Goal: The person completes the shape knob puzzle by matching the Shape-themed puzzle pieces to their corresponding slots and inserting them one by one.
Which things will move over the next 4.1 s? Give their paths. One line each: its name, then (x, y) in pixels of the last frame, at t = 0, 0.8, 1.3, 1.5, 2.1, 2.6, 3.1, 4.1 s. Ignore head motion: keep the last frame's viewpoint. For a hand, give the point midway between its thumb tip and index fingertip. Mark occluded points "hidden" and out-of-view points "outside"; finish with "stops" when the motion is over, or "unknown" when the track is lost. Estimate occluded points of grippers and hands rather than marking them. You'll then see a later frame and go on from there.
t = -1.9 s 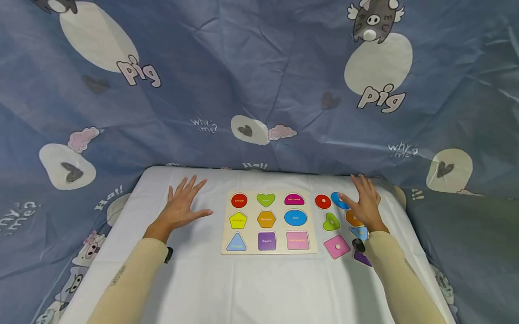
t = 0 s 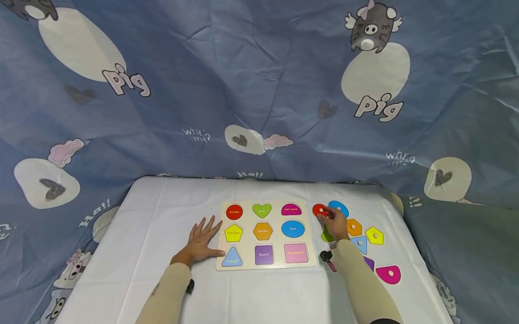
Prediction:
red circle puzzle piece: (320, 211) (320, 211) (320, 212) (319, 212) (304, 209) (276, 209) (250, 211) (233, 213)
right hand: (316, 212) (317, 211) (317, 211) (316, 211) (301, 209) (271, 209) (245, 210) (228, 213)

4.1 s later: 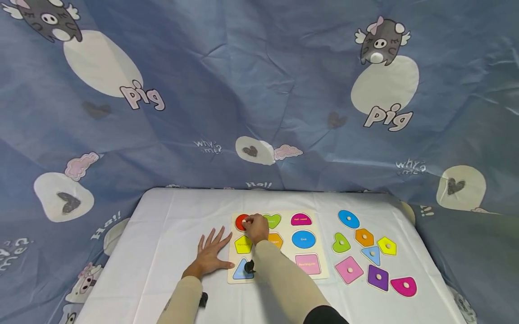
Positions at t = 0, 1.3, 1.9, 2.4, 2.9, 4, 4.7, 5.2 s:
right hand: (238, 222) (241, 221) (259, 223) (280, 222) (308, 224) (335, 240) stops

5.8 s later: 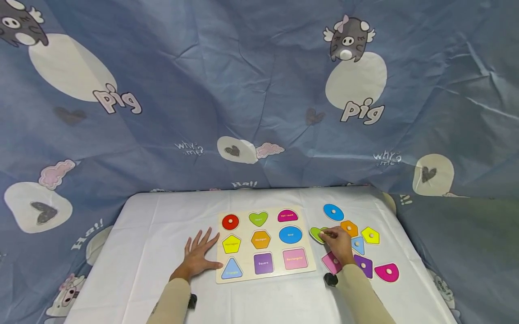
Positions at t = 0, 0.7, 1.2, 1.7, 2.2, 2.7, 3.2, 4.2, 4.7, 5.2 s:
green heart puzzle piece: (319, 235) (304, 228) (290, 224) (275, 221) (261, 220) stops
right hand: (316, 233) (301, 226) (287, 222) (271, 219) (259, 219) (253, 219) (252, 218) (258, 221) (272, 222) (289, 222)

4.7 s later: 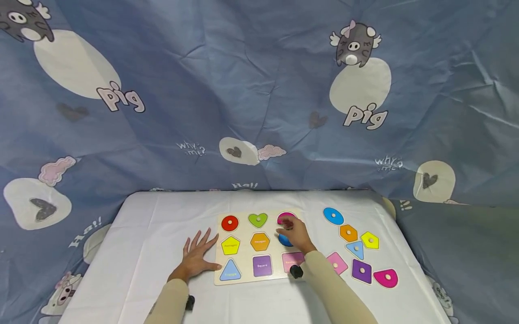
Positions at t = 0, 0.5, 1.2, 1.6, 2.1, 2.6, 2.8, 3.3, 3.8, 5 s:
magenta semicircle puzzle piece: (386, 277) (386, 277) (386, 277) (386, 277) (386, 277) (386, 277) (386, 277) (386, 277) (388, 276) (367, 257)
right hand: (272, 225) (290, 224) (328, 226) (349, 229) (364, 234) (371, 245) (375, 251) (383, 270) (384, 276) (361, 255)

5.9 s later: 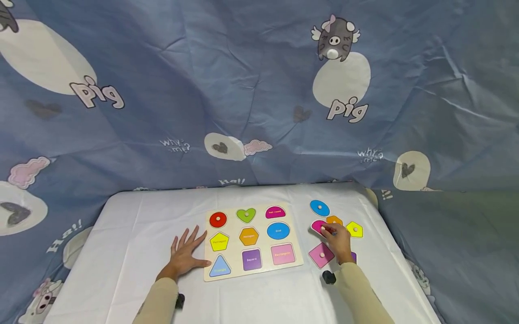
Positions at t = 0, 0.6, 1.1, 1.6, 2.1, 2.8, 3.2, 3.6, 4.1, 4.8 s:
magenta semicircle puzzle piece: (320, 228) (303, 218) (289, 211) (278, 210) stops
right hand: (318, 227) (300, 218) (286, 211) (276, 210) (270, 210) (268, 211) (268, 211) (275, 213) (293, 212) (327, 215)

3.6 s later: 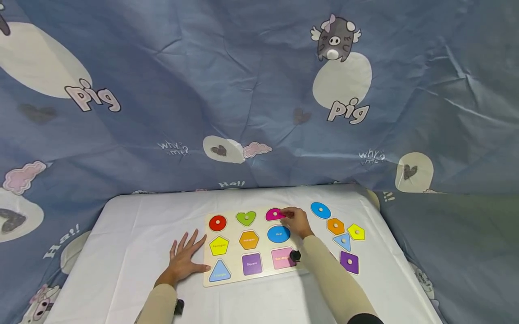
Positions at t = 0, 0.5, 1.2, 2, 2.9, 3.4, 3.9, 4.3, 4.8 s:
yellow pentagon puzzle piece: (356, 232) (356, 232) (356, 232) (356, 232) (354, 233) (355, 233) (358, 231) (346, 229) (321, 230)
right hand: (276, 215) (294, 215) (328, 218) (354, 234) (353, 233) (354, 234) (356, 232) (343, 228) (318, 228)

